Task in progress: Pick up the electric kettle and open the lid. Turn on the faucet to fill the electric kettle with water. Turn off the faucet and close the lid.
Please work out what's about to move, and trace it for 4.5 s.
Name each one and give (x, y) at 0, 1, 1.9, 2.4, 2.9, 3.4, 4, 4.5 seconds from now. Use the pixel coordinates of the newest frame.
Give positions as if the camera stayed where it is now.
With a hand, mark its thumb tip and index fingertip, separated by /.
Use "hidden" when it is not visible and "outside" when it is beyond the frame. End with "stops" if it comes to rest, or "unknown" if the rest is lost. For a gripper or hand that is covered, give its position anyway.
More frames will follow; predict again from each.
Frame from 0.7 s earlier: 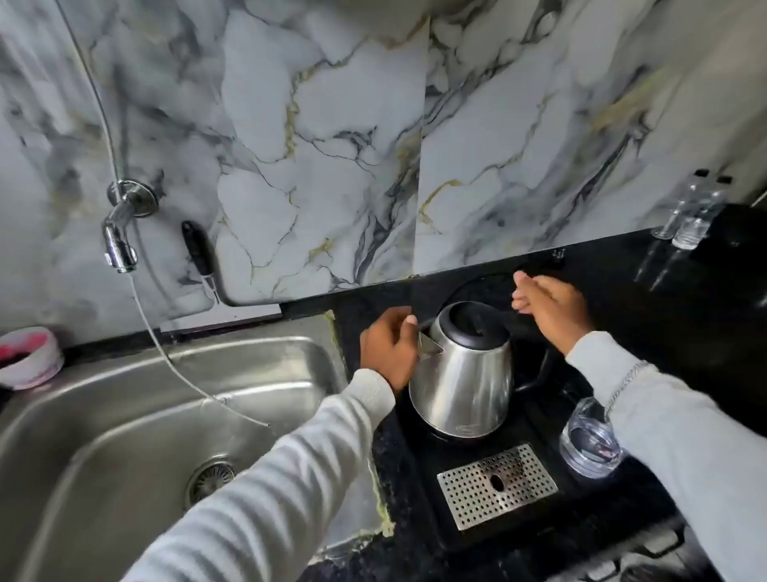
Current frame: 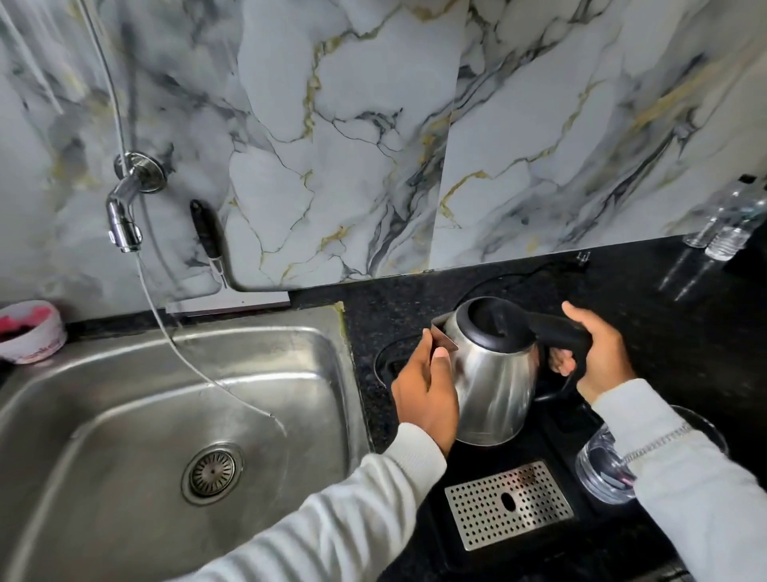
stainless steel electric kettle: (489, 374) (249, 391) (165, 357) (165, 328) (146, 328) (165, 330) (180, 328) (218, 343)
left hand: (440, 348)/(431, 326) (262, 326)/(272, 309) (77, 238)/(88, 232) (119, 239)/(129, 238) (116, 242)/(123, 231) (117, 234)/(113, 232) (152, 316)/(149, 275) (126, 317)/(148, 295)
right hand: (558, 305)/(564, 342) (314, 303)/(309, 314) (253, 290)/(248, 319) (233, 275)/(229, 298) (219, 273)/(213, 290) (232, 275)/(230, 296) (245, 263)/(245, 290) (299, 256)/(298, 285)

